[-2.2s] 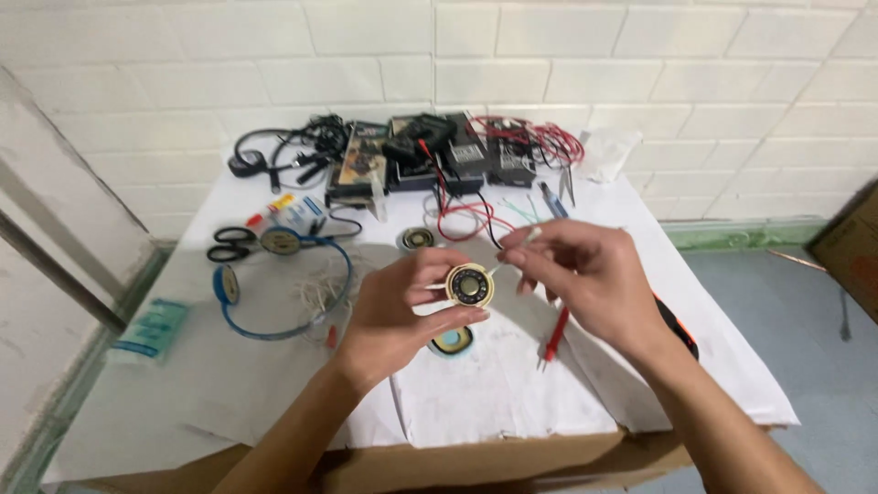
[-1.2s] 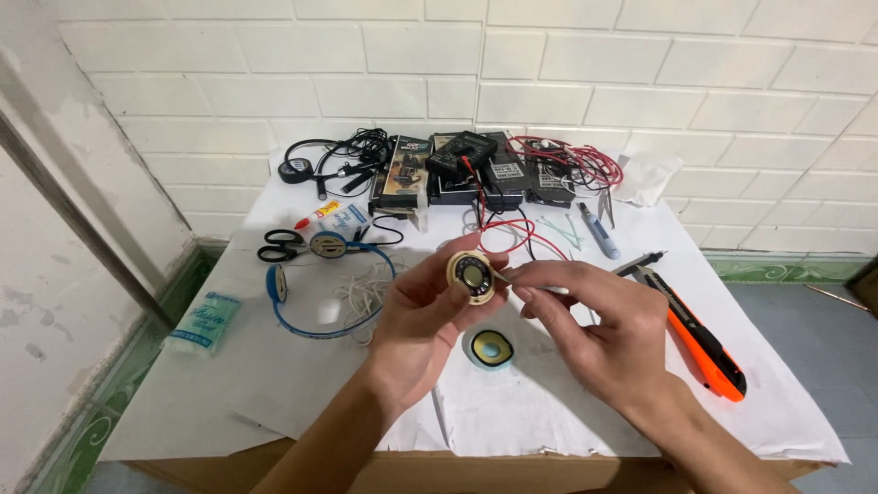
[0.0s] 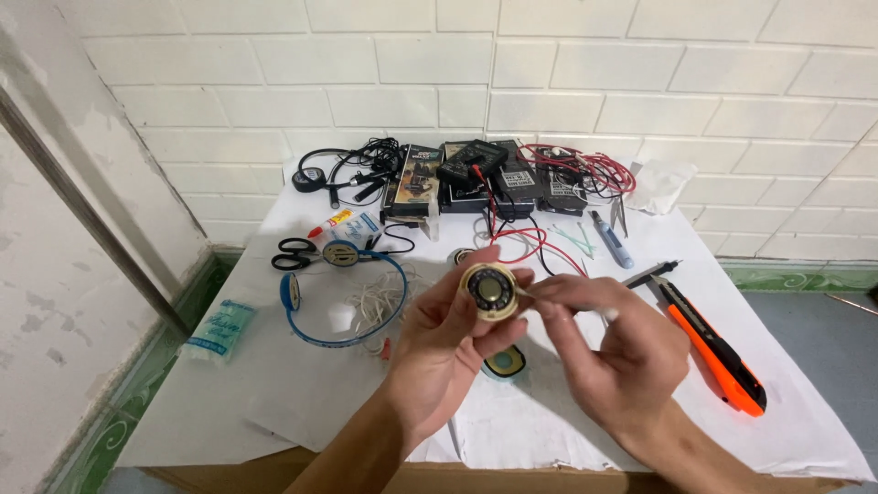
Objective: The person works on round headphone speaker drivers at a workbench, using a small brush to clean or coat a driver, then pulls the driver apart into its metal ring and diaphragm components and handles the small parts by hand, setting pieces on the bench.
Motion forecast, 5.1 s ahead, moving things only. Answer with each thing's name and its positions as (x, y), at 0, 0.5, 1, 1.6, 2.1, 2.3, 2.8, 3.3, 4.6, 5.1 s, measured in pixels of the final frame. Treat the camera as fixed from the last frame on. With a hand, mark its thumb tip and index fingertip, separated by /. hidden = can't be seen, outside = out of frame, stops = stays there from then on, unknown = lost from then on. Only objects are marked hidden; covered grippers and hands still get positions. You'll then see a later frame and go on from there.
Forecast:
cream-rimmed round speaker driver: (488, 290) (489, 290) (487, 291) (488, 290) (517, 311) (516, 312) (514, 309) (523, 317) (508, 305) (505, 312)
cotton swab: (542, 301) (524, 309) (510, 317) (534, 313) (570, 281) (573, 285) (565, 302) (571, 285) (538, 282) (536, 285)
left hand: (472, 297)/(492, 246) (476, 299)/(491, 253) (488, 308)/(485, 252) (494, 307)/(491, 264) (541, 352)/(515, 266) (533, 348)/(517, 276) (528, 344)/(519, 275) (529, 349)/(531, 284) (515, 320)/(507, 290) (515, 326)/(513, 301)
right hand: (538, 309)/(552, 295) (528, 323)/(534, 314) (524, 331)/(532, 318) (511, 323)/(520, 306) (544, 296)/(553, 278) (542, 300)/(556, 282) (532, 310)/(546, 293) (540, 294)/(554, 277) (539, 284)/(535, 290) (530, 292)/(529, 300)

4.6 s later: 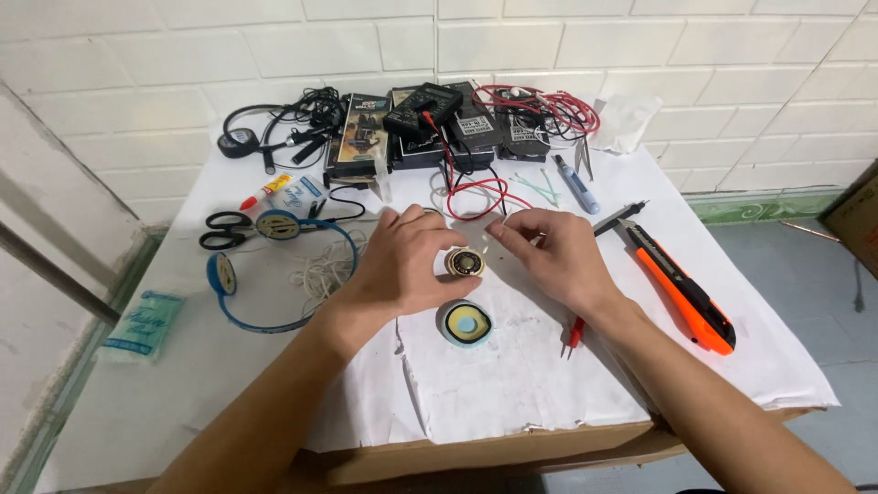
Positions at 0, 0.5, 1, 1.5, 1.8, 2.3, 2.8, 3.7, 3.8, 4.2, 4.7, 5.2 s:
cotton swab: (495, 235) (492, 237) (486, 248) (488, 244) (484, 250) (484, 257) (485, 251) (489, 253) (489, 254) (487, 262) (492, 260) (496, 253)
left hand: (473, 278)/(463, 246) (474, 284)/(470, 258) (472, 284)/(468, 256) (477, 281)/(452, 250) (468, 296)/(460, 260) (469, 281)/(453, 258) (473, 282)/(446, 253) (462, 287)/(449, 259) (461, 286)/(447, 260) (466, 283)/(442, 271) (468, 279)/(431, 275) (462, 288)/(459, 259)
right hand: (495, 236)/(493, 244) (486, 246)/(486, 255) (487, 255)/(490, 262) (487, 255)/(489, 262) (484, 258)/(486, 264) (487, 266)/(489, 267) (484, 263)/(476, 256) (487, 265)/(482, 263) (488, 266)/(484, 264) (492, 272)/(491, 268) (494, 271)/(493, 265) (490, 264)/(489, 258)

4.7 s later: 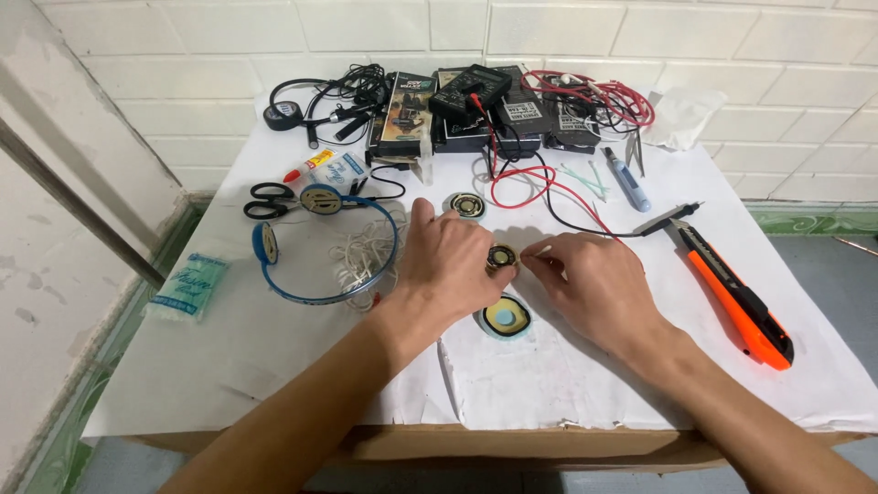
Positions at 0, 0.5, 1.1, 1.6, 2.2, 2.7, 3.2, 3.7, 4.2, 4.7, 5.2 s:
cream-rimmed round speaker driver: (501, 257) (504, 264) (502, 260) (505, 271) (505, 269) (505, 273) (509, 280) stops
left hand: (508, 269)/(471, 263) (503, 277)/(501, 249) (518, 270)/(482, 254) (511, 288)/(509, 254) (530, 281)/(493, 253) (522, 293)/(498, 264) (507, 296)/(505, 256) (504, 301)/(501, 269) (509, 307)/(502, 274) (508, 306)/(493, 255) (523, 302)/(495, 268)
right hand: (537, 263)/(536, 258) (533, 256)/(532, 249) (537, 271)/(536, 266) (538, 267)/(533, 263) (538, 268)/(535, 269) (535, 268)/(537, 267) (536, 269)/(535, 267) (542, 277)/(541, 274) (536, 278)/(533, 273) (532, 271)/(531, 265) (517, 276)/(517, 280)

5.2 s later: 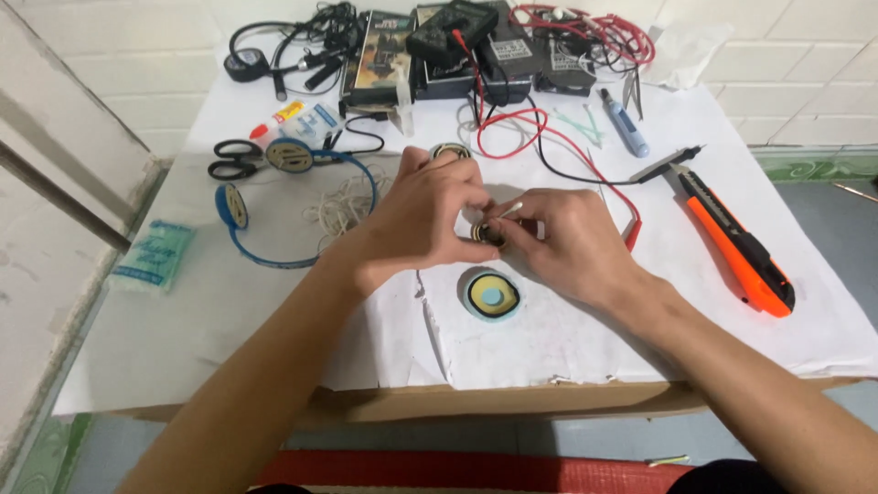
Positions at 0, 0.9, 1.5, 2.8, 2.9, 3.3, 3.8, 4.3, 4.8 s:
cotton swab: (505, 214) (507, 205) (524, 210) (505, 216) (505, 217) (492, 225) (496, 218) (506, 208) (493, 221)
right hand: (501, 230)/(501, 235) (503, 221)/(513, 225) (520, 231)/(528, 237) (505, 226)/(492, 217) (507, 225)/(492, 217) (497, 237)/(495, 224) (501, 228)/(498, 224) (514, 215)/(509, 208) (500, 231)/(496, 221)

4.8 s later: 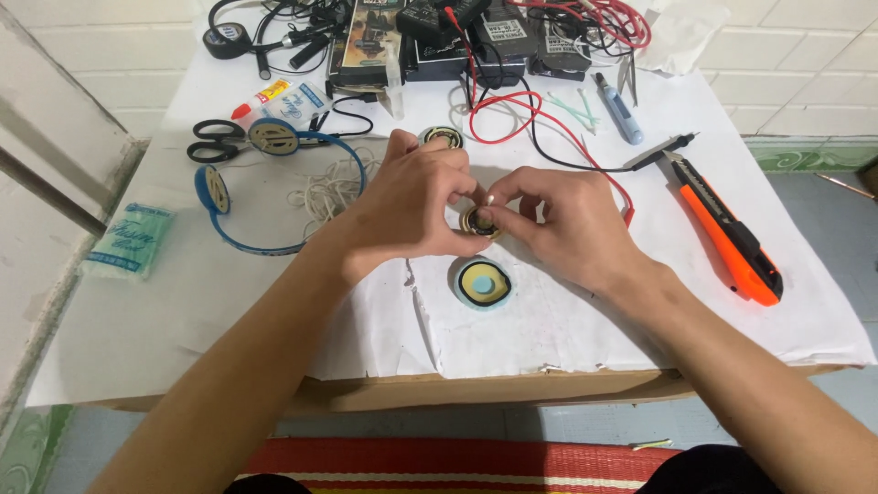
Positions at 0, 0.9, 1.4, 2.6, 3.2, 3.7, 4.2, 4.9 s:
cream-rimmed round speaker driver: (479, 222) (480, 223) (478, 223) (479, 221) (476, 223) (479, 221) (479, 220) (484, 189)
cotton swab: (487, 204) (496, 189) (494, 190) (496, 187) (486, 207) (503, 185) (503, 193) (552, 142)
left hand: (492, 237)/(460, 212) (485, 239)/(465, 209) (486, 241)/(460, 213) (487, 240)/(465, 208) (487, 240)/(467, 207) (488, 241)/(474, 206) (485, 244)/(470, 209) (473, 219)/(498, 177)
right hand: (494, 214)/(490, 204) (500, 198)/(488, 189) (502, 200)/(489, 193) (500, 206)/(496, 198) (495, 220)/(487, 215) (505, 203)/(507, 194) (504, 221)/(500, 212) (550, 161)/(541, 143)

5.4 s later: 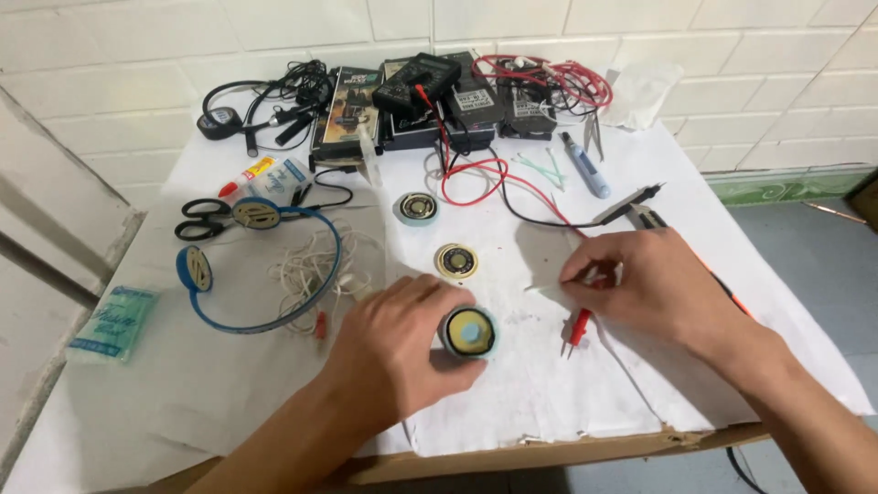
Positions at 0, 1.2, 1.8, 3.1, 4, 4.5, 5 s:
cotton swab: (560, 285) (498, 321) (491, 322) (483, 319) (478, 328) (469, 328) (490, 314)
light blue ear cup with black ring and yellow interior: (468, 332) (470, 319) (469, 314) (475, 325) (468, 331) stops
left hand: (479, 357)/(466, 311) (487, 353)/(460, 298) (481, 341)/(464, 287) (474, 352)/(476, 302) (484, 383)/(459, 288) (467, 363)/(458, 309) (465, 359)/(461, 314)
right hand: (574, 300)/(563, 289) (520, 330)/(511, 304) (513, 336)/(507, 329) (507, 330)/(494, 318) (502, 339)/(489, 328) (491, 343)/(479, 332) (502, 328)/(495, 314)

